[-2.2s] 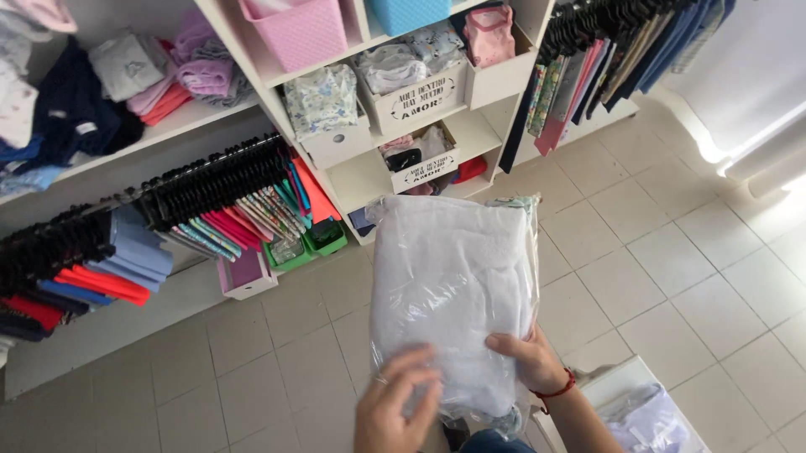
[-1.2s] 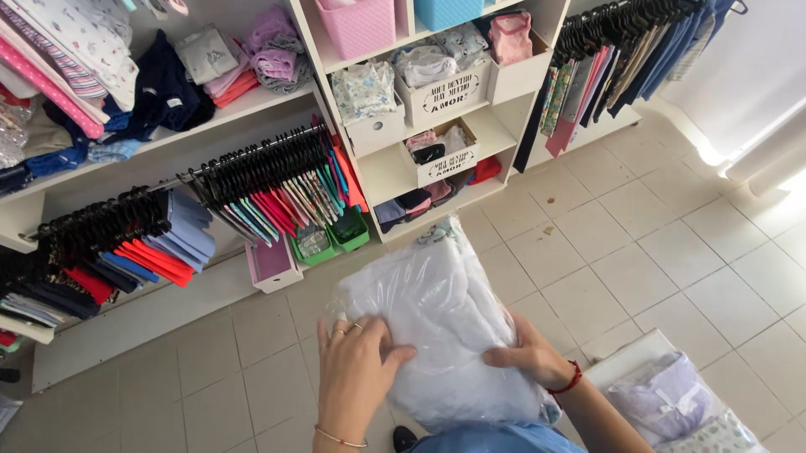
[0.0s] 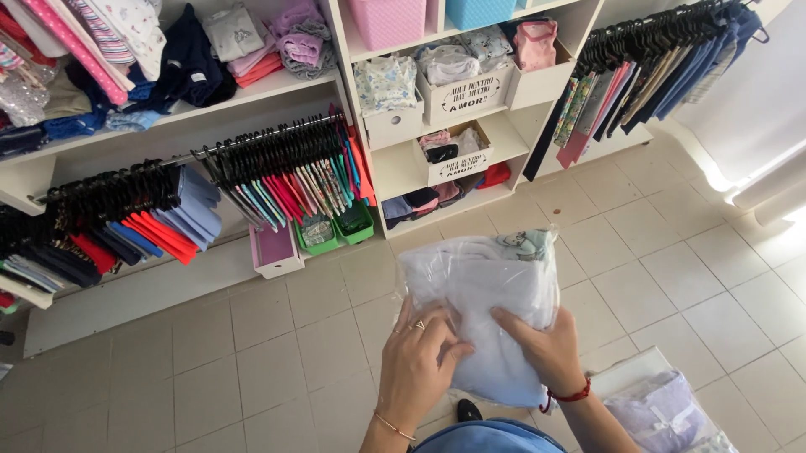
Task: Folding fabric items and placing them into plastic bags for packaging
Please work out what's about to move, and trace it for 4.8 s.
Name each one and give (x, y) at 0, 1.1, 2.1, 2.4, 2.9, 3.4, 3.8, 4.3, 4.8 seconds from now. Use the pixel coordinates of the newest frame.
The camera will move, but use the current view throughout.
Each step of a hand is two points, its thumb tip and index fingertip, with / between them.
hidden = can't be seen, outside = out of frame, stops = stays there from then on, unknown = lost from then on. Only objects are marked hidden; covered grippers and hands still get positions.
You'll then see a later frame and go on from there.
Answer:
white hooded towel with animal-print hood: (485, 315) (473, 297) (476, 310) (477, 324) (460, 342) (446, 367) (471, 332) (464, 368) (462, 367)
clear plastic bag: (481, 310) (473, 294) (468, 310) (476, 312) (453, 340) (414, 364) (449, 325) (452, 365) (445, 371)
left hand: (475, 344)/(448, 347) (485, 335)/(471, 338) (471, 377)/(438, 369) (457, 324)/(399, 292) (382, 326)/(373, 322) (301, 344)/(303, 341) (352, 392)/(361, 384) (385, 338)/(390, 337) (357, 369)/(361, 365)
right hand: (498, 314)/(504, 311) (505, 323)/(588, 257) (525, 316)/(533, 295) (529, 332)/(534, 315) (504, 368)/(512, 331) (498, 392)/(519, 374) (510, 358)/(540, 353) (499, 376)/(523, 368) (488, 374)/(513, 360)

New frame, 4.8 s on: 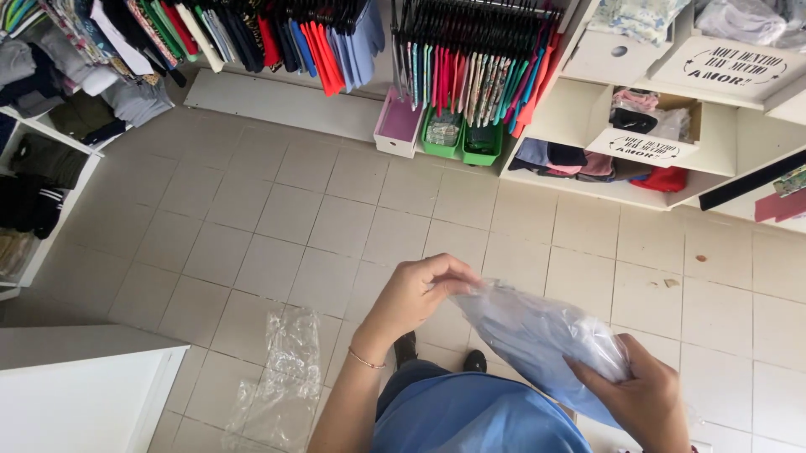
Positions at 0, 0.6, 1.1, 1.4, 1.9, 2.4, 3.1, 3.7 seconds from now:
white hooded towel with animal-print hood: (548, 342) (515, 329) (520, 318) (520, 325) (521, 307) (518, 315) (514, 324) (552, 314)
clear plastic bag: (542, 337) (504, 322) (519, 309) (518, 314) (520, 295) (524, 301) (512, 319) (590, 296)
left hand: (468, 281)/(474, 280) (437, 251)/(431, 251) (465, 291)/(457, 251) (473, 284)/(467, 254) (448, 265)/(449, 273) (444, 288)/(448, 292) (477, 277)/(473, 241) (405, 258)/(371, 209)
right hand: (572, 366)/(609, 373) (548, 356)/(574, 356) (549, 340)/(597, 351) (547, 343)/(595, 354) unknown

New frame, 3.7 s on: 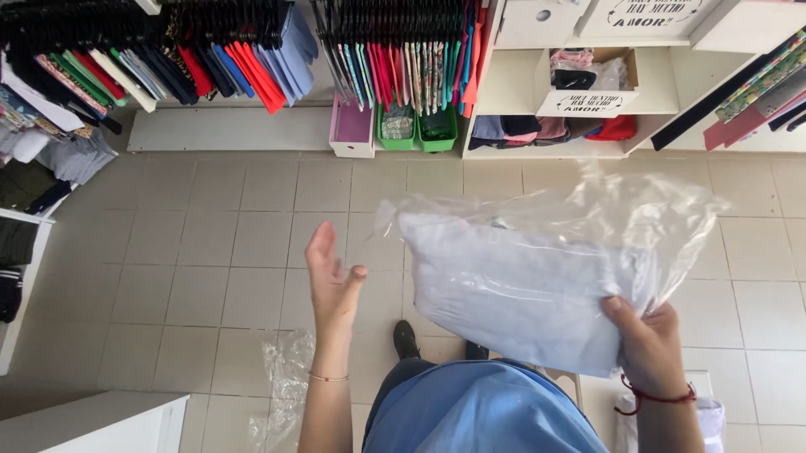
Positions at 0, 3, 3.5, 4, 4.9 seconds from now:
white hooded towel with animal-print hood: (523, 289) hidden hidden (475, 263) (423, 391)
clear plastic bag: (554, 264) hidden hidden (483, 241) (380, 407)

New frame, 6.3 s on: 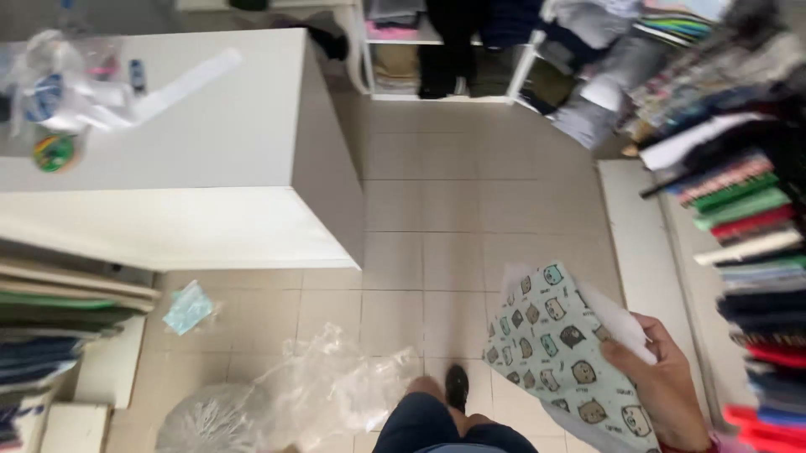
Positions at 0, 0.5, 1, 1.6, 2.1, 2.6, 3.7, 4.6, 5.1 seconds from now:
white hooded towel with animal-print hood: (567, 359) (451, 127) outside (181, 27) (208, 79) (195, 69) (228, 90) (223, 94) (232, 102)
right hand: (601, 346)/(613, 321) (472, 107)/(455, 103) outside outside outside outside outside/(307, 1) (259, 35)/(226, 28) (262, 44)/(240, 39)

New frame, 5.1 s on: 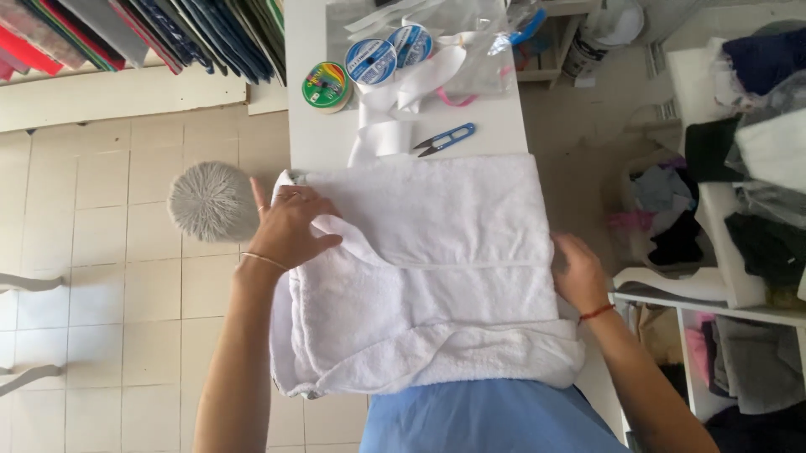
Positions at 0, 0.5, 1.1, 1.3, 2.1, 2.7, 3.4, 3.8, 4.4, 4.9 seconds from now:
white hooded towel with animal-print hood: (422, 271) (425, 278) (422, 285) (419, 282) (454, 275) (438, 257) (432, 266) (421, 264) (424, 267) (417, 256)
left hand: (334, 242)/(334, 217) (305, 291)/(310, 296) (343, 389)/(348, 359) (347, 391)/(345, 361) (271, 291)/(282, 281) (318, 279)/(318, 281) (316, 281)/(314, 284) (318, 277)/(315, 279) (278, 301)/(290, 293) (317, 243)/(308, 242)
right hand: (546, 267)/(546, 238) (685, 262)/(658, 251) (568, 353)/(563, 316) (567, 358)/(578, 337) (698, 246)/(713, 232) (593, 200)/(583, 198) (525, 193)/(529, 197) (647, 203)/(679, 169) (644, 236)/(645, 208) (573, 212)/(571, 205)

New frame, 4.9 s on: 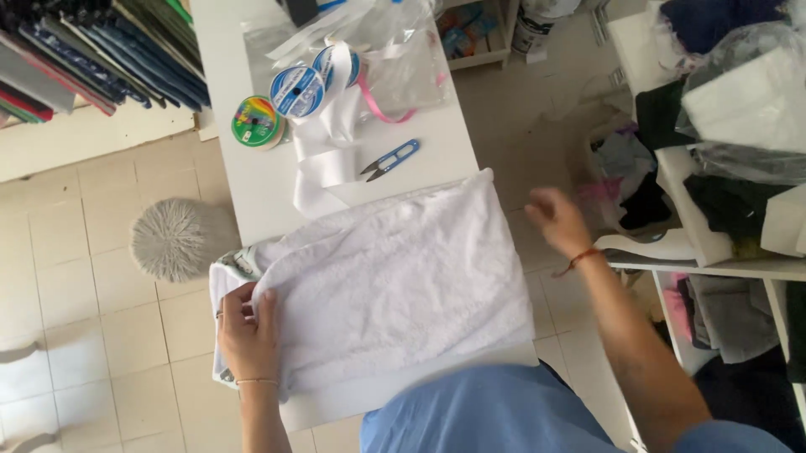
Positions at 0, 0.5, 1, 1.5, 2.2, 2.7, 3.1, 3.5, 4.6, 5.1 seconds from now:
white hooded towel with animal-print hood: (378, 283) (388, 280) (435, 284) (406, 292) (460, 278) (482, 275) (578, 240) (387, 320) (352, 296) (380, 299)
left hand: (267, 292)/(259, 291) (266, 256)/(252, 252) (357, 245)/(350, 228) (472, 224)/(476, 218) (571, 201)/(544, 180) (600, 197)/(555, 200) (727, 157)/(724, 122) (399, 223)/(389, 213) (319, 342)/(305, 335) (312, 263)/(289, 274)
right hand: (530, 208)/(529, 200) (528, 284)/(523, 280) (642, 290)/(635, 268) (589, 262)/(563, 265) (583, 313)/(569, 288) (643, 303)/(631, 271) outside (459, 428)/(464, 405) (431, 206)/(429, 188) (426, 199)/(425, 191)

